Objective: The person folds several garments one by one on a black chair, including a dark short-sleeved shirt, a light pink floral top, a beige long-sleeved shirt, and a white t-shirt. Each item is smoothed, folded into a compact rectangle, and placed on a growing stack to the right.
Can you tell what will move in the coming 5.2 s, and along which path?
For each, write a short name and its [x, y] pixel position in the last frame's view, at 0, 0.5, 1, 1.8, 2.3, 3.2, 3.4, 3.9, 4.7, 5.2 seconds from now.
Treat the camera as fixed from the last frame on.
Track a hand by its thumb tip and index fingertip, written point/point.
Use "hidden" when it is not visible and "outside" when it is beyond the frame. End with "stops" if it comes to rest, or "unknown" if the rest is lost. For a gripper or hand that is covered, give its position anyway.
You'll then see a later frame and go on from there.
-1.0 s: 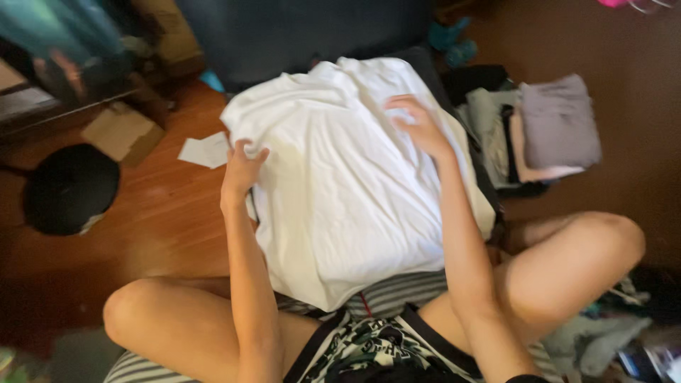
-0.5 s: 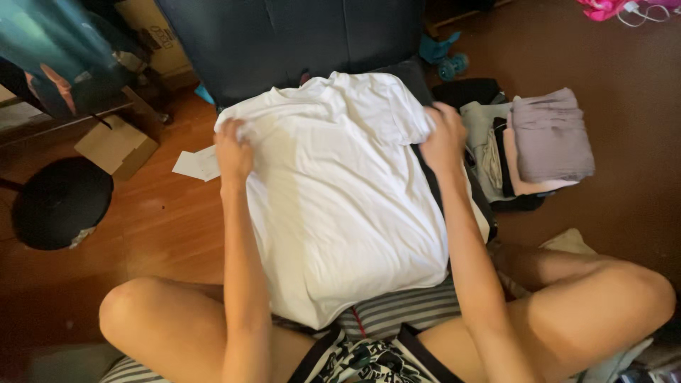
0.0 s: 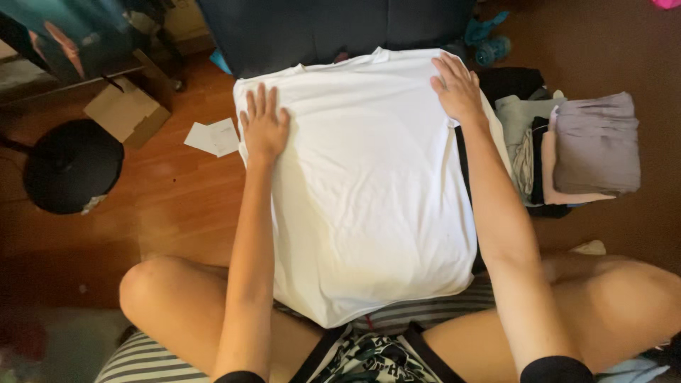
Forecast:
white long-sleeved shirt: [362, 181] [371, 179] [359, 172] [367, 192] [355, 183] [362, 173] [362, 184] [352, 175] [356, 176] [366, 165]
left hand: [282, 113]/[271, 90] [394, 160]/[401, 146] [443, 68]/[463, 55] [383, 51]/[390, 47] [357, 66]/[367, 66] [424, 33]/[423, 34] [427, 59]/[431, 49] [412, 215]/[410, 220] [392, 271]/[381, 269] [243, 176]/[262, 183]
right hand: [433, 81]/[436, 61] [458, 170]/[466, 150] [515, 221]/[534, 219] [510, 248]/[509, 222] [434, 284]/[423, 261] [453, 300]/[452, 309] [458, 298]/[452, 297] [443, 232]/[450, 236] [458, 235]/[477, 210] [258, 156]/[249, 151]

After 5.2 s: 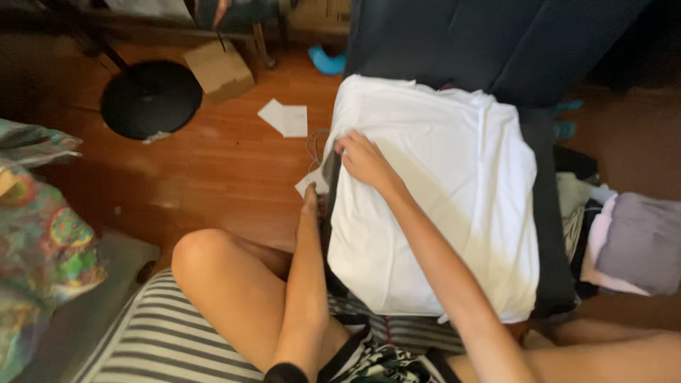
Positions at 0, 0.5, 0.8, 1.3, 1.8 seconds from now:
left hand: [308, 169]/[319, 182] [302, 166]/[308, 164] [308, 174]/[311, 174] [284, 162]/[285, 157] [262, 120]/[257, 107]
right hand: [347, 156]/[341, 150] [342, 129]/[342, 112] [346, 128]/[345, 113] stops

